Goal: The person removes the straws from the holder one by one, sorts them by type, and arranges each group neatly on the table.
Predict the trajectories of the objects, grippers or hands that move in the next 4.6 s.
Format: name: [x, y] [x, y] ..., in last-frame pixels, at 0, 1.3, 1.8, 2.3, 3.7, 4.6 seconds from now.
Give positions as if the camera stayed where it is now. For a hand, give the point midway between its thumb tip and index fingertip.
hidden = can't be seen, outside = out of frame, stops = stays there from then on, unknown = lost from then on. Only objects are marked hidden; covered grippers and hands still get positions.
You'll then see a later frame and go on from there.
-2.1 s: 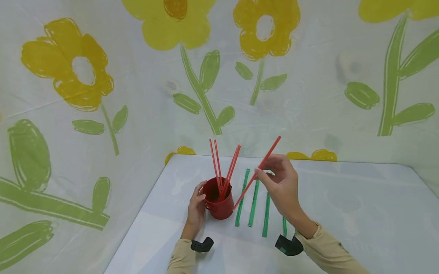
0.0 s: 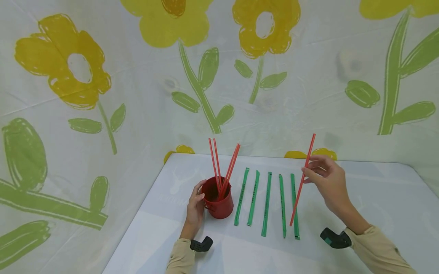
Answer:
red straw: [303, 180] [312, 202] [310, 207] [310, 209] [308, 204] [308, 204]
right hand: [305, 164] [309, 181] [309, 190] [310, 191] [265, 168] [243, 162]

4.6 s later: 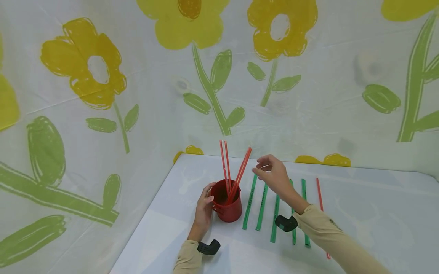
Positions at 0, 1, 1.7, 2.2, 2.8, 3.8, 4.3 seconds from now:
red straw: [239, 177] [239, 177] [242, 168] [251, 163] [268, 158] [301, 171] [312, 181]
right hand: [254, 166] [240, 166] [246, 158] [257, 151] [277, 144] [309, 153] [322, 159]

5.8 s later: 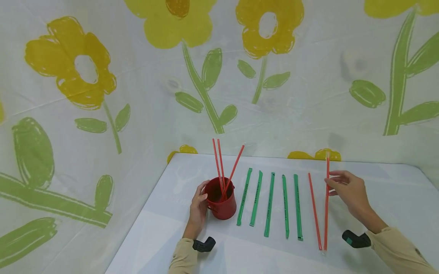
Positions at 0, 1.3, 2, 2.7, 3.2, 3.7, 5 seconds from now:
right hand: [328, 176] [326, 192] [325, 184] [303, 174] [280, 170] [262, 166] [233, 167]

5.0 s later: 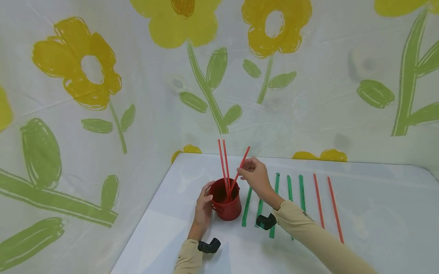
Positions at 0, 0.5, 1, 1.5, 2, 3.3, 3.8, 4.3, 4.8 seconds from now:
red straw: [237, 176] [239, 172] [246, 164] [260, 159] [276, 152] [330, 166] [345, 176] [352, 189] [359, 197]
right hand: [238, 167] [240, 164] [248, 155] [264, 146] [283, 139] [337, 148] [347, 153] [353, 164] [355, 170]

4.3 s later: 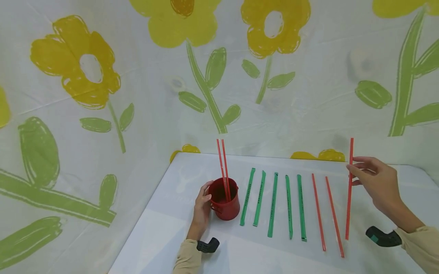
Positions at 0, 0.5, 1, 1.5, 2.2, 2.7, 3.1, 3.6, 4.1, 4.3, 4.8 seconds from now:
red straw: [350, 188] [359, 195] [360, 205] [354, 209] [349, 213] [351, 215] [354, 217] stops
right hand: [351, 163] [353, 170] [349, 178] [347, 186] [343, 193] [346, 194] [337, 184] [313, 172] [290, 166] [285, 166] [274, 165]

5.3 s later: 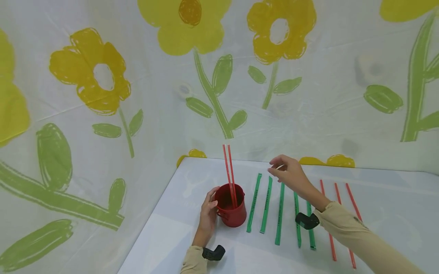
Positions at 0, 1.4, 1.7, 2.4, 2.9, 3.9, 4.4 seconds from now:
red straw: [233, 176] [233, 176] [233, 176] [232, 176] [235, 173] [241, 165] [249, 157]
right hand: [269, 167] [239, 160] [233, 159] [229, 161] [233, 159] [245, 144] [256, 135]

